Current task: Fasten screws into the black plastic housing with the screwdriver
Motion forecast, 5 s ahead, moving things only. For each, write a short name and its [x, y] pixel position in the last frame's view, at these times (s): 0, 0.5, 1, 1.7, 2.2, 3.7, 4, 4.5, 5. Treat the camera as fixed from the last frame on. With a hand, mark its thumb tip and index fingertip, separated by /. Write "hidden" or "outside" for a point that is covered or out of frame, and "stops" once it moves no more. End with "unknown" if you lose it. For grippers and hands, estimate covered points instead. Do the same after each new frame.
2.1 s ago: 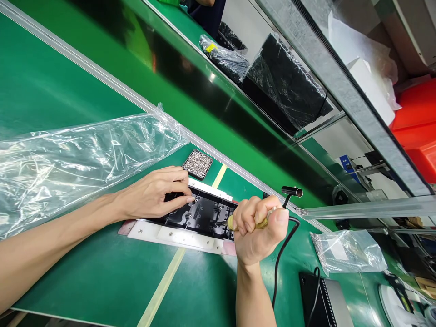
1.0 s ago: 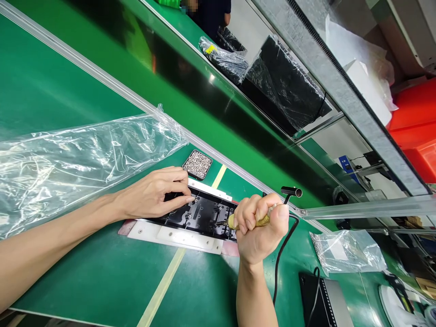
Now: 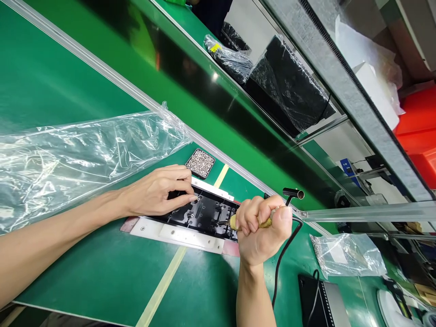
yellow corded electric screwdriver: [253, 222] [253, 221] [253, 221] [252, 222] [252, 222] [272, 202] [264, 203] [260, 202] [261, 201]
right hand: [286, 195]/[263, 226] [285, 194]/[263, 227] [286, 195]/[263, 226] [284, 196]/[262, 226] [281, 196]/[262, 228] [329, 175]/[287, 203] [310, 172]/[276, 202] [299, 171]/[270, 202] [295, 165]/[266, 199]

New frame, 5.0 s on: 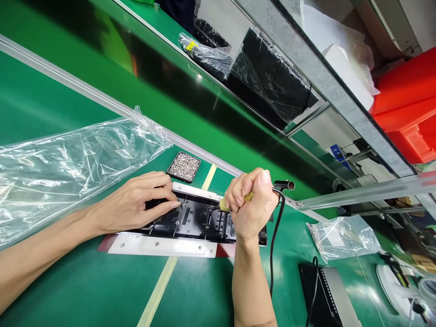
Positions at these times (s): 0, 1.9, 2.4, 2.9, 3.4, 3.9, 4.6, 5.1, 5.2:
yellow corded electric screwdriver: [239, 199] hidden hidden [251, 199] [240, 194] [242, 192] [239, 196] stops

